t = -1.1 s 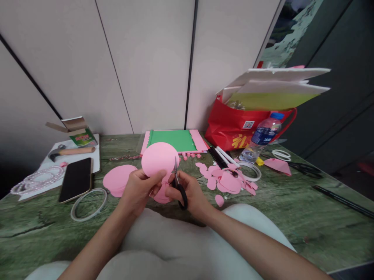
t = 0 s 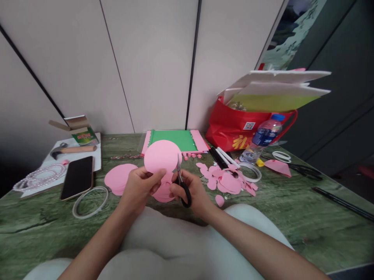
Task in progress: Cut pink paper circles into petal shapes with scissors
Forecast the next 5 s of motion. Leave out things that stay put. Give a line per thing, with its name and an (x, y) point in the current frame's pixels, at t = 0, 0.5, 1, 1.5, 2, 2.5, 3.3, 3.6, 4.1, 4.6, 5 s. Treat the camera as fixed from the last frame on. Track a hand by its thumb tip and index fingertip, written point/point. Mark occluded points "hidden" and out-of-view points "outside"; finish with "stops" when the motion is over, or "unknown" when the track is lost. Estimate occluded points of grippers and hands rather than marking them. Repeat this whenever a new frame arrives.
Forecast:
right hand: (167, 188)/(174, 184) (164, 193)/(171, 186) (164, 193)/(173, 181) (165, 192)/(173, 183) (165, 190)/(172, 186) (162, 196)/(169, 185) (164, 196)/(173, 181) (164, 196)/(172, 181) (165, 193)/(172, 182) (166, 192)/(173, 184) (164, 196)/(173, 181)

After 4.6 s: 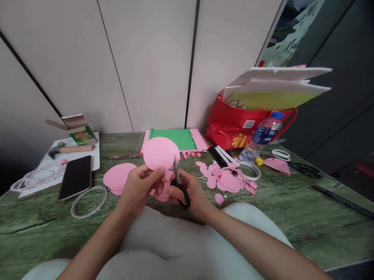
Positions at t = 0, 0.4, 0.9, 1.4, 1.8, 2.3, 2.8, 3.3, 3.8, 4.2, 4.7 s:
right hand: (165, 191)/(172, 183) (163, 195)/(172, 180) (164, 194)/(172, 179) (164, 193)/(172, 180) (164, 190)/(172, 181) (163, 192)/(170, 186) (164, 194)/(173, 179) (164, 193)/(172, 179) (165, 191)/(171, 181) (163, 194)/(169, 185) (162, 194)/(172, 174)

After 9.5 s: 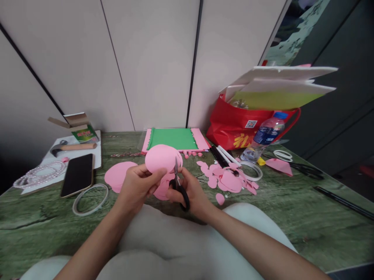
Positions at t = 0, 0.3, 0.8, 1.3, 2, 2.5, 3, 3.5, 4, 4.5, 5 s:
right hand: (163, 198)/(171, 176) (162, 194)/(171, 174) (164, 191)/(171, 173) (163, 197)/(173, 166) (163, 194)/(172, 166) (164, 190)/(170, 169) (162, 199)/(170, 167) (163, 196)/(171, 167) (162, 193)/(170, 168) (162, 198)/(171, 165) (163, 195)/(172, 164)

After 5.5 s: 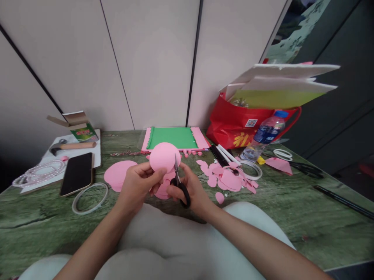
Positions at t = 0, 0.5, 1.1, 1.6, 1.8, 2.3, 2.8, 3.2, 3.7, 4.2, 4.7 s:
right hand: (162, 191)/(171, 164) (161, 196)/(169, 165) (162, 191)/(172, 163) (162, 190)/(170, 166) (161, 196)/(169, 165) (162, 194)/(171, 162) (162, 191)/(170, 164) (160, 199)/(168, 164) (162, 198)/(171, 161) (161, 196)/(170, 163) (161, 194)/(169, 167)

